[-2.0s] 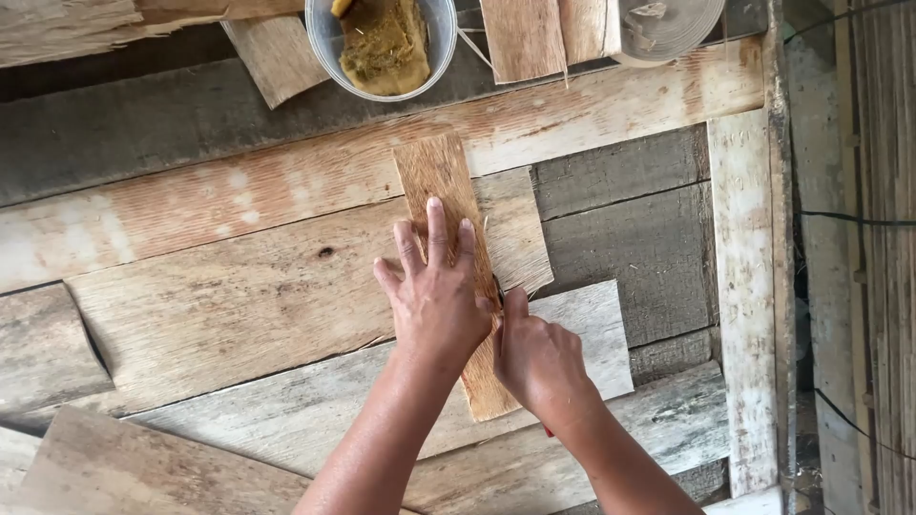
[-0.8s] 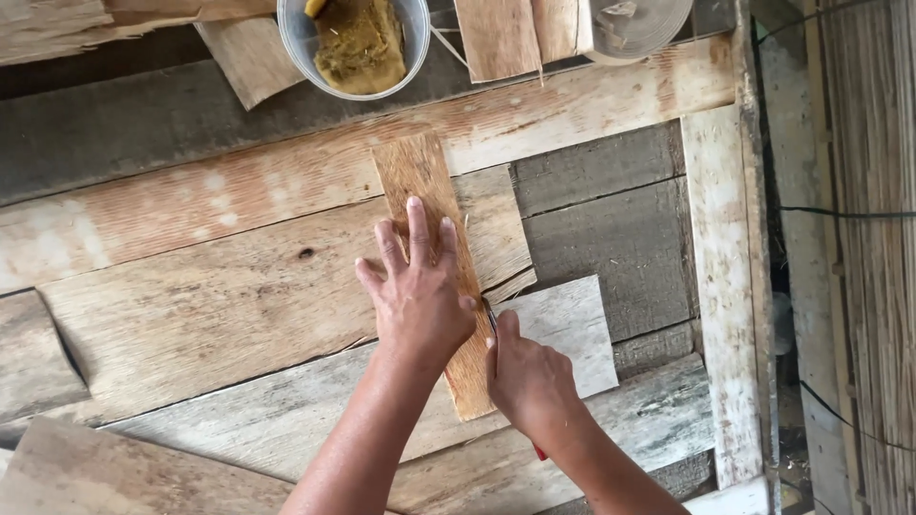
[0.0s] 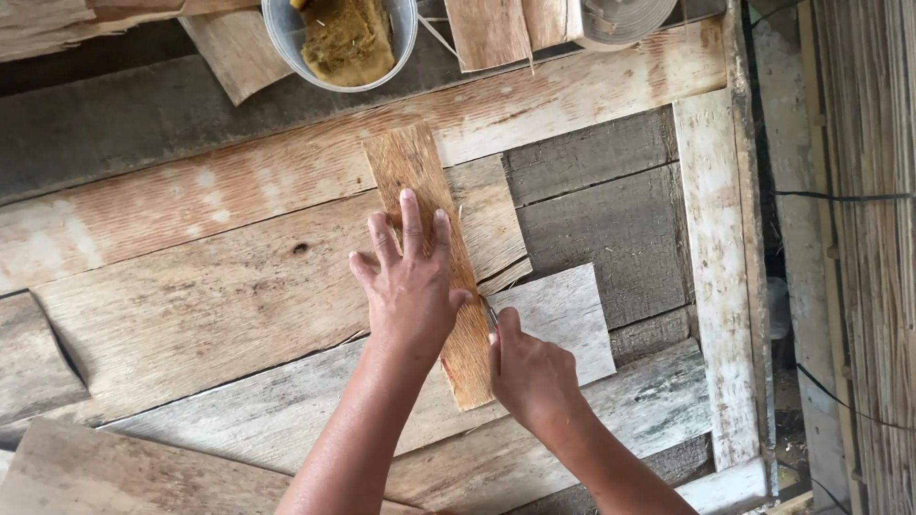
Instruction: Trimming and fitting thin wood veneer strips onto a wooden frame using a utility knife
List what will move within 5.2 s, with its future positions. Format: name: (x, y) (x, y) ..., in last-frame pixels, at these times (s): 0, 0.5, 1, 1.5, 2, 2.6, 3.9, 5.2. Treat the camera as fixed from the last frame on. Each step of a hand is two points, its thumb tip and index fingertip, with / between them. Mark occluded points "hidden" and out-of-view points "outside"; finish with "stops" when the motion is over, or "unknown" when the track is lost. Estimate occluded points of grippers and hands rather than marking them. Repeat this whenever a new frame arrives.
red utility knife: (505, 355) (530, 376) (499, 352) (505, 352) (508, 363) (506, 372) (524, 394) (524, 394)
right hand: (500, 340)/(507, 336) (499, 331)/(502, 324) (486, 331)/(488, 318) (494, 334)/(496, 328) (496, 333)/(500, 325) (488, 331)/(493, 321) (500, 279)/(509, 278) (514, 268)/(528, 250)

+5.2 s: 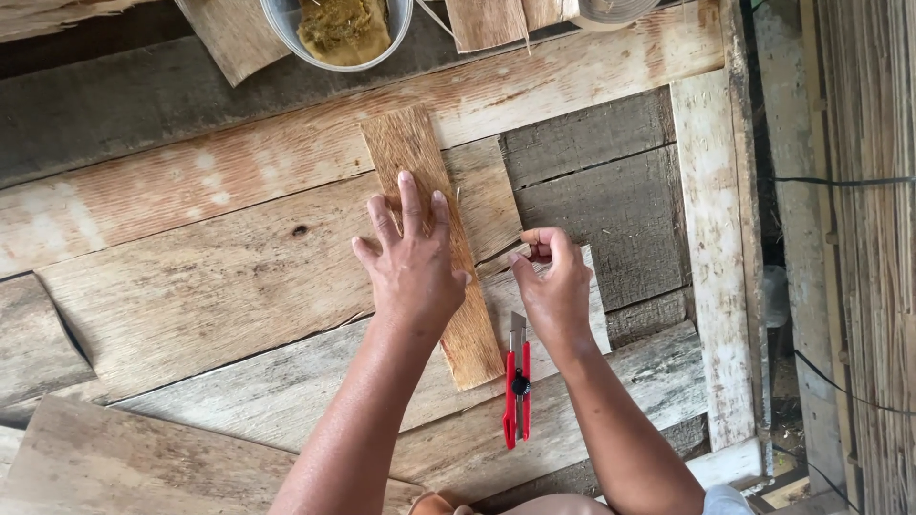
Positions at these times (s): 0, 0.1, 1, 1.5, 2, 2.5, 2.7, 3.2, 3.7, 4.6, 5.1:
narrow orange-brown wooden guide strip: (437, 249) (436, 248) (446, 248) (441, 243) (442, 240) (435, 239) (440, 245) (442, 244) (435, 232) (449, 263) (373, 337)
red utility knife: (517, 383) (517, 383) (517, 383) (517, 383) (517, 383) (517, 383) (517, 380) (533, 256) (466, 192) (509, 328) (463, 394)
small rectangular veneer offcut: (482, 197) (482, 197) (482, 197) (487, 186) (467, 210) (540, 181) stops
thin veneer sliver: (502, 262) (501, 263) (547, 219) (566, 234) stops
left hand: (456, 270)/(433, 198) (452, 269)/(432, 198) (466, 266)/(442, 190) (464, 266)/(440, 191) (444, 260)/(441, 193) (458, 257)/(434, 183) (460, 262)/(433, 184) (462, 261)/(436, 184) (456, 255)/(435, 180) (468, 257)/(446, 183) (334, 260)/(308, 224)
right hand: (508, 259)/(522, 241) (502, 260)/(512, 245) (542, 219)/(537, 201) (490, 187)/(515, 175) (435, 211)/(458, 197) (511, 332)/(531, 333) (494, 365)/(527, 338) (528, 247)/(522, 218) (473, 201)/(481, 156) (474, 315)/(504, 280) (442, 373)/(458, 312)

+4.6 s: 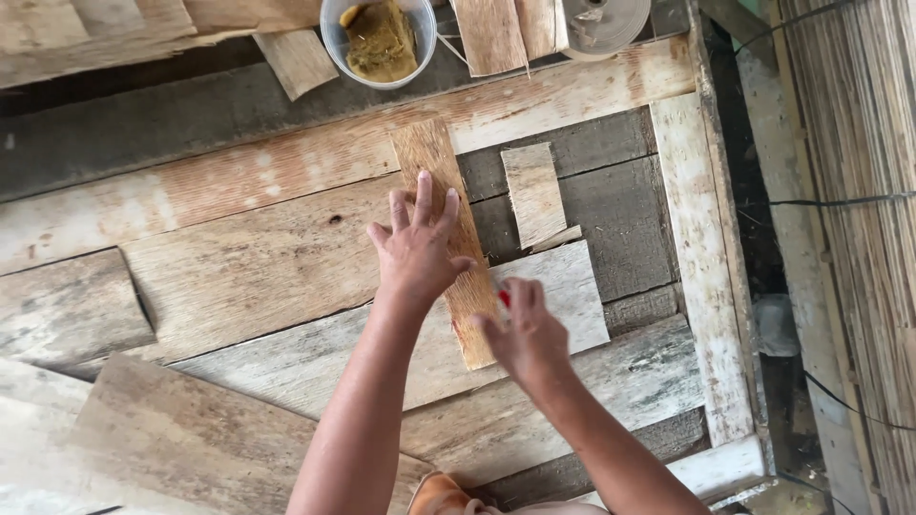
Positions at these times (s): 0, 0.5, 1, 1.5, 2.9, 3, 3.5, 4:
narrow orange-brown wooden guide strip: (454, 245) (389, 285) (388, 306) (390, 301) (385, 307) stops
red utility knife: (507, 299) (466, 364) (546, 296) (541, 275) (501, 308) (522, 296) (582, 255) (585, 233)
thin veneer sliver: (557, 239) (557, 239) (557, 239) (557, 239) (557, 239) (557, 239) (548, 257) (549, 253)
left hand: (472, 258)/(453, 193) (354, 256)/(335, 218) (438, 296)/(436, 263) (438, 278)/(439, 260) (383, 267)/(379, 251) (384, 296)/(360, 285) (416, 318)/(330, 297) (517, 268)/(496, 240)
right hand: (478, 314)/(505, 283) (448, 372)/(463, 313) (527, 290)/(522, 275) (520, 284)/(513, 271) (486, 309)/(495, 296) (514, 290)/(517, 277) (549, 251)/(584, 240) (558, 243)/(564, 232)

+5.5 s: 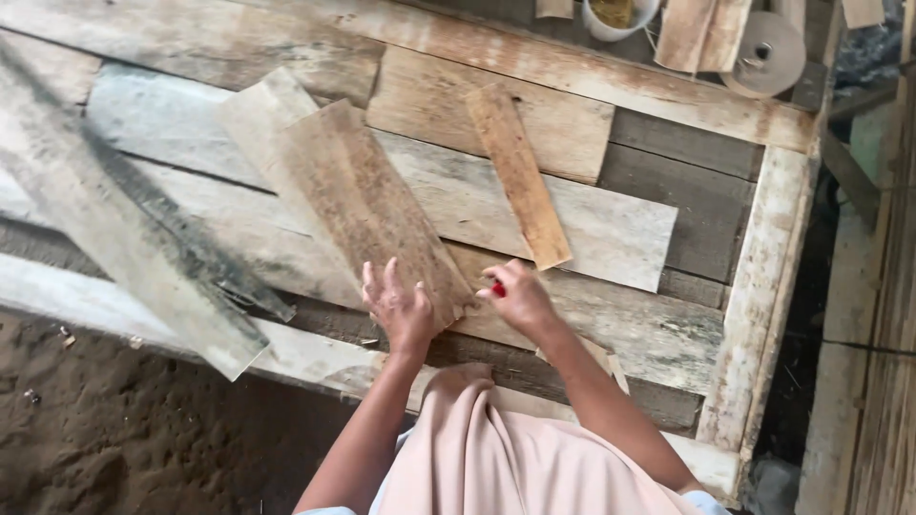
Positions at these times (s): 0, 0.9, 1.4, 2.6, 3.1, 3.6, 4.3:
red utility knife: (498, 289) (505, 348) (643, 356) (771, 249) (777, 240) (774, 247) (779, 240)
wide brown speckled veneer sheet: (375, 217) (357, 156) (606, 223) (771, 167) (773, 163) stops
left hand: (422, 289)/(397, 262) (413, 247)/(397, 233) (599, 274)/(587, 274) (651, 173)/(679, 145) (666, 163)/(683, 139) (667, 159)/(683, 137) (653, 172)/(681, 140)
right hand: (483, 296)/(486, 276) (501, 301)/(498, 299) (680, 319)/(671, 322) (789, 216)/(796, 225) (796, 208)/(797, 219) (789, 209)/(778, 225) (795, 205)/(786, 216)

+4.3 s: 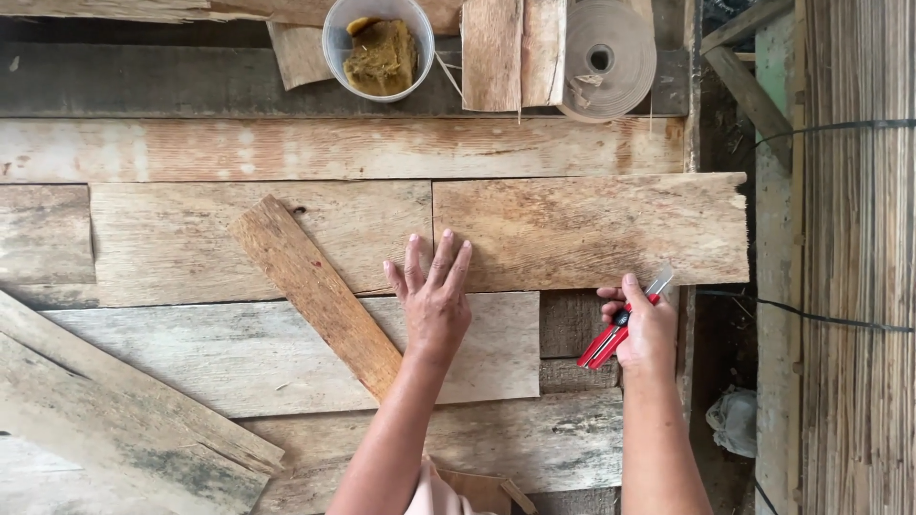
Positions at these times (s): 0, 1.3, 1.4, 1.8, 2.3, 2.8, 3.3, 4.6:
narrow orange-brown wooden guide strip: (323, 300) (323, 300) (323, 300) (323, 300) (323, 287) (499, 255) (592, 278) (506, 294)
red utility knife: (624, 320) (624, 326) (625, 334) (460, 414) (427, 432) (533, 441) (626, 420) (599, 416)
wide brown speckled veneer sheet: (590, 232) (580, 225) (581, 227) (575, 256) (559, 276) (558, 299) (536, 253) (544, 250)
left hand: (454, 283)/(471, 246) (472, 279)/(459, 238) (474, 277)/(463, 237) (436, 278)/(454, 258) (427, 310)/(443, 289) (474, 321)/(498, 287) (561, 246)/(560, 199) (562, 258)/(558, 212)
right hand: (633, 275)/(629, 285) (625, 279)/(628, 289) (623, 287)/(635, 290) (429, 417)/(422, 386) (382, 436)/(380, 417) (492, 438)/(545, 367) (591, 415)/(648, 360) (554, 395)/(595, 339)

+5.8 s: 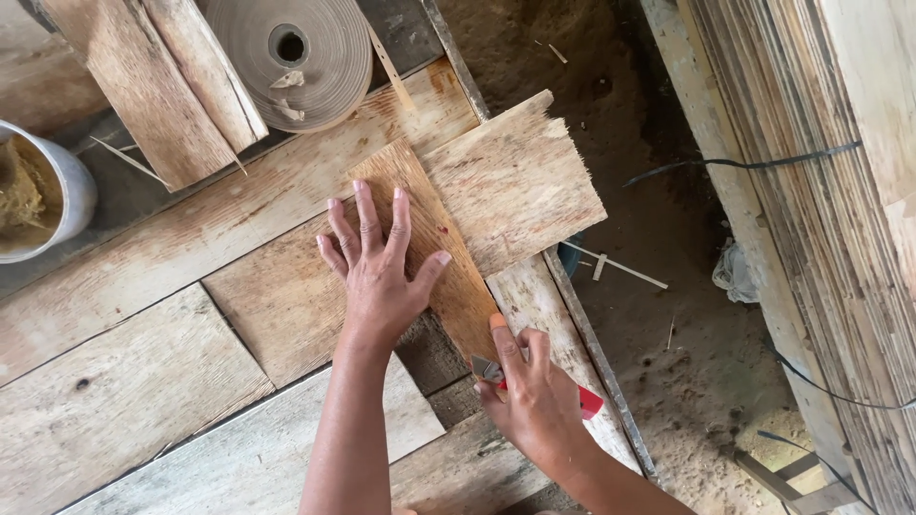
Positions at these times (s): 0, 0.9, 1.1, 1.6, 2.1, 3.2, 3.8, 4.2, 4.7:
narrow orange-brown wooden guide strip: (444, 260) (441, 260) (446, 273) (443, 267) (445, 274) (450, 279) (446, 293) (434, 279) (431, 269)
red utility knife: (534, 388) (536, 385) (577, 360) (546, 363) (505, 216) (469, 244) (469, 255) (472, 276) (497, 317)
wide brown speckled veneer sheet: (408, 245) (405, 244) (406, 242) (405, 238) (393, 251) (404, 241) (390, 259) (384, 254) (381, 250)
right hand: (487, 379)/(501, 314) (479, 378)/(495, 309) (563, 359)/(557, 326) (517, 354)/(520, 314) (485, 215)/(497, 198) (427, 183)/(442, 175) (418, 194)/(435, 188) (431, 212)/(445, 202) (483, 293)/(484, 283)

